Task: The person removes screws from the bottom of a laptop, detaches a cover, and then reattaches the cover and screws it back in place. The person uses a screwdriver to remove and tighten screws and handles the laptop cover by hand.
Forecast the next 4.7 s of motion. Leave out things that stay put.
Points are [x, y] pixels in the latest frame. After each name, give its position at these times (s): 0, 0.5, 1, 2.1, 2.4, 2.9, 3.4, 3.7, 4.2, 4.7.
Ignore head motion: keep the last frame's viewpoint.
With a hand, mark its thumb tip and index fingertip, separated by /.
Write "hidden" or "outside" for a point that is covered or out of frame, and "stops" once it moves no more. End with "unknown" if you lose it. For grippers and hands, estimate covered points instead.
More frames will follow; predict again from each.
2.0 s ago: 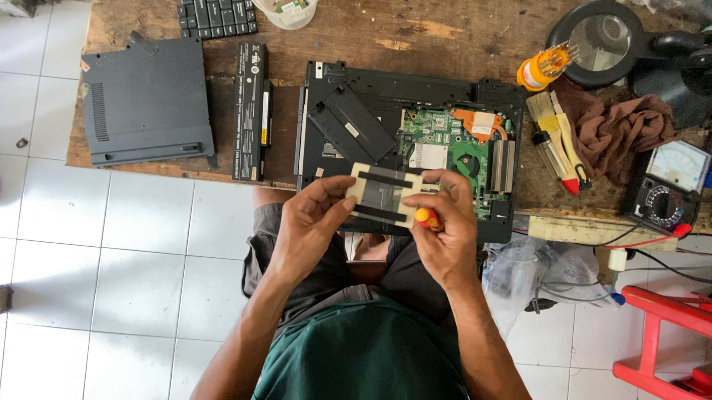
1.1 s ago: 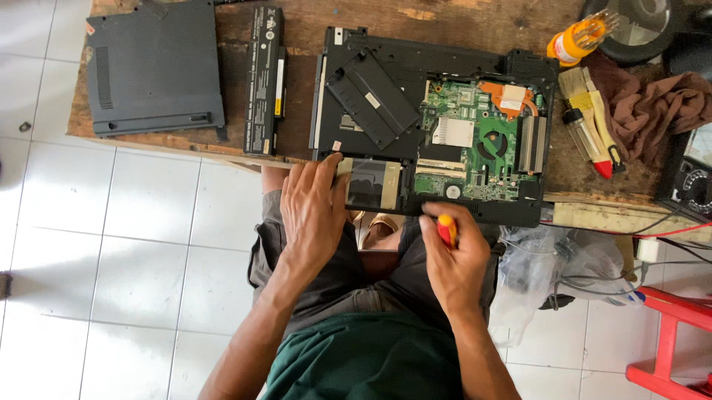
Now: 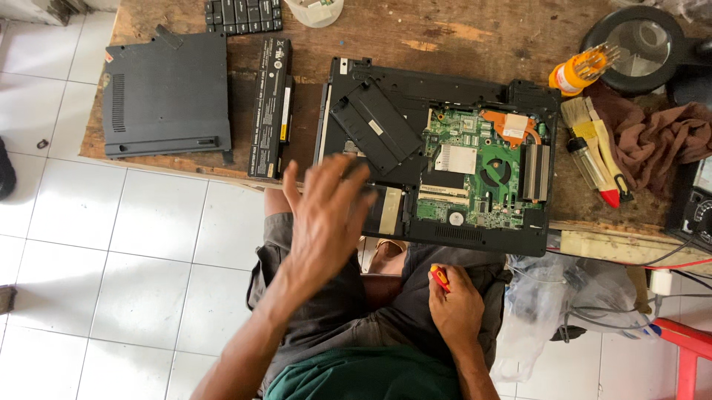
red and yellow screwdriver: [439, 278] [439, 278] [459, 288] [432, 252] [446, 252] [464, 251] [462, 251] [460, 251] [456, 251] [452, 252]
small black laptop cover panel: [376, 124] [377, 121] [358, 158] [372, 203] [356, 202] [364, 206] [371, 207] stops
left hand: [373, 193]/[368, 169] [389, 162]/[353, 94] [344, 171]/[313, 134] [337, 221]/[327, 179] [323, 220]/[309, 180] [335, 225]/[319, 184] [339, 227]/[325, 189] [349, 232]/[325, 187] [351, 231]/[331, 190] [356, 231]/[335, 189]
right hand: [433, 275]/[436, 269] [434, 276]/[435, 269] [435, 280]/[437, 268] [407, 241]/[412, 215] [423, 237]/[425, 214] [438, 235]/[441, 219] [437, 232]/[439, 217] [435, 232]/[437, 218] stops

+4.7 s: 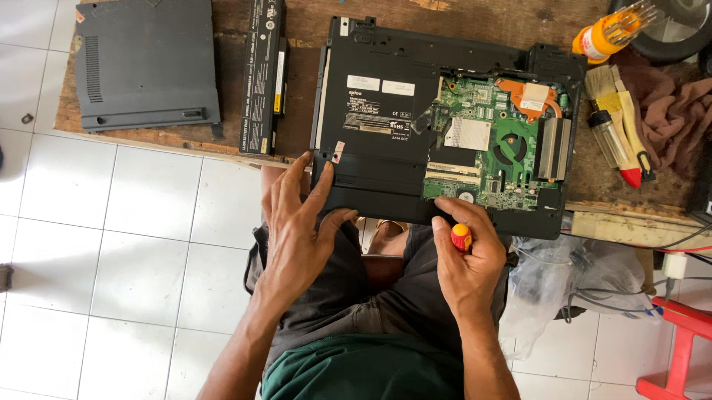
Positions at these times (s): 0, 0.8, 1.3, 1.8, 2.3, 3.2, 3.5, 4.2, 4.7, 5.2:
red and yellow screwdriver: [461, 237] [445, 244] [427, 247] [426, 248] [423, 247] [418, 240] [420, 241] [420, 242] [421, 241] [425, 242]
left hand: [356, 213]/[334, 167] [329, 206]/[321, 187] [347, 216]/[326, 182] [344, 215]/[326, 183] [343, 218]/[322, 185] [344, 214]/[325, 185] [331, 204]/[326, 182] [330, 188]/[309, 156] [298, 183]/[307, 155] [333, 194]/[312, 154]
right hand: [440, 216]/[440, 202] [431, 221]/[434, 204] [418, 229]/[420, 212] [416, 232]/[417, 211] [413, 229]/[414, 211] [411, 220]/[413, 211] stops

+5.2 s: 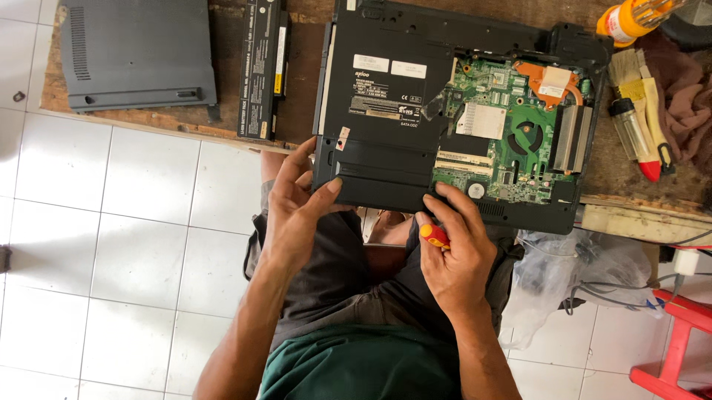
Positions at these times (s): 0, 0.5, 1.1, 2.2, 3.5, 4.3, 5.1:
red and yellow screwdriver: [434, 236] [433, 235] [427, 234] [425, 225] [443, 216] [426, 190] [396, 223]
left hand: [337, 183]/[315, 140] [326, 184]/[315, 142] [334, 180]/[317, 141] [318, 186]/[327, 157] [342, 186]/[339, 169] [344, 189]/[347, 154] [342, 189]/[348, 151]
right hand: [422, 214]/[425, 199] [420, 215]/[425, 198] [415, 211]/[424, 191] [407, 212]/[418, 183] [422, 197]/[440, 165] [421, 187]/[420, 157] [400, 216]/[405, 178]

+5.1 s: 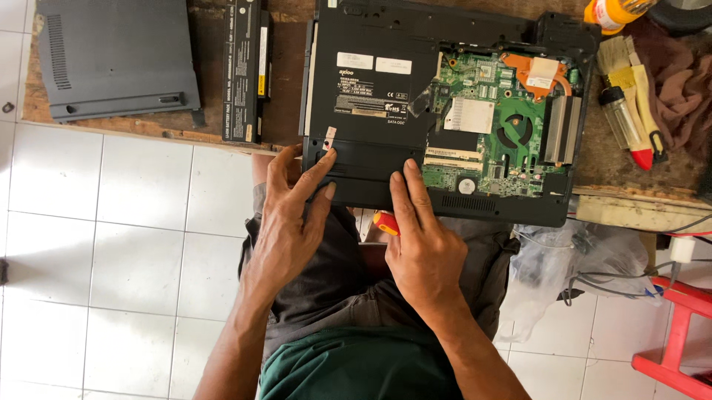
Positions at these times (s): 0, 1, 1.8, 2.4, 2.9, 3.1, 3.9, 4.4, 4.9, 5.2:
red and yellow screwdriver: [386, 222] [610, 164] [609, 125] [613, 127] [618, 123] [658, 125] [480, 138] [466, 144] [461, 138] [473, 144]
small black laptop cover panel: [372, 174] [369, 173] [388, 179] stops
tiny screw: hidden hidden hidden hidden hidden hidden [409, 133] [409, 141] [415, 142] [419, 144]
left hand: [330, 190]/[334, 152] [392, 220]/[395, 180] [264, 138]/[239, 100] [270, 59]/[268, 60] [263, 50]/[265, 53] [282, 66]/[283, 68] [411, 142]/[397, 140] [414, 143]/[399, 141] [415, 140]/[404, 138] [395, 161]/[387, 134]
right hand: [391, 215]/[393, 177] [588, 158]/[600, 142] [598, 124]/[597, 133] [604, 123]/[604, 123] [601, 117]/[606, 126] [639, 121]/[630, 127] [467, 141]/[487, 113] [449, 147]/[466, 118] [438, 139]/[453, 117] [457, 146]/[467, 123]

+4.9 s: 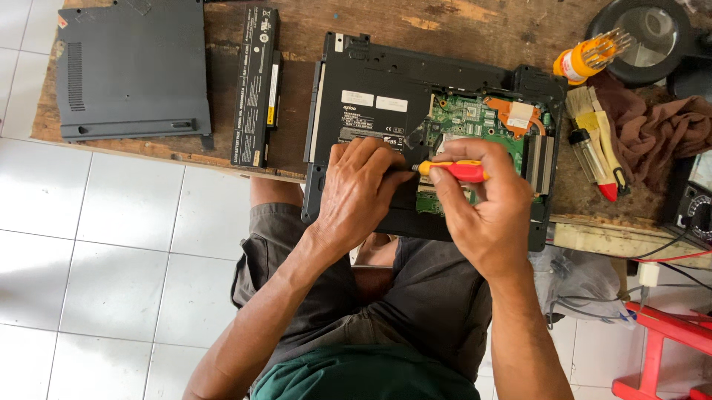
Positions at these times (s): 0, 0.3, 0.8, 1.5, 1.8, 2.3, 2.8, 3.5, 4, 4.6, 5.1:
red and yellow screwdriver: [454, 170] [465, 176] [442, 178] [438, 178] [436, 175] [432, 177] [431, 176] [443, 173] [434, 172] stops
left hand: [412, 170]/[402, 167] [393, 188]/[387, 164] [389, 199]/[389, 167] [390, 199]/[388, 168] [391, 200]/[389, 167] [402, 188]/[406, 158] [425, 184]/[429, 168] [413, 182]/[430, 172] [415, 182]/[428, 165] [417, 181]/[426, 165] [382, 225]/[393, 187]
right hand: [434, 171]/[447, 152] [450, 177]/[459, 158] [430, 180]/[431, 160] [426, 180]/[425, 161] [422, 180]/[421, 158] [422, 180]/[421, 154] [444, 183]/[433, 165] [403, 180]/[474, 195] [412, 197]/[437, 142] [432, 180]/[441, 168] [416, 184]/[432, 160]

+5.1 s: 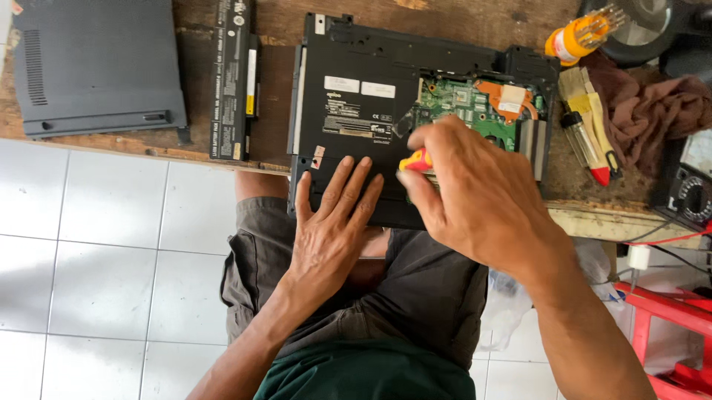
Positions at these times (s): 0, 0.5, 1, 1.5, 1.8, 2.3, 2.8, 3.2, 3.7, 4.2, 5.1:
red and yellow screwdriver: [417, 162] [418, 165] [421, 171] [421, 168] [421, 168] [411, 169] [419, 165] [415, 168] [417, 170] [420, 168] [434, 162]
right hand: [404, 174]/[420, 148] [385, 176]/[441, 175] [393, 175]/[452, 181] [387, 176]/[442, 174] [410, 171]/[441, 166] [403, 169]/[428, 171] [398, 172]/[440, 169] [411, 170]/[431, 168] [413, 173]/[431, 173] [418, 172]/[434, 163] [398, 165]/[451, 167]

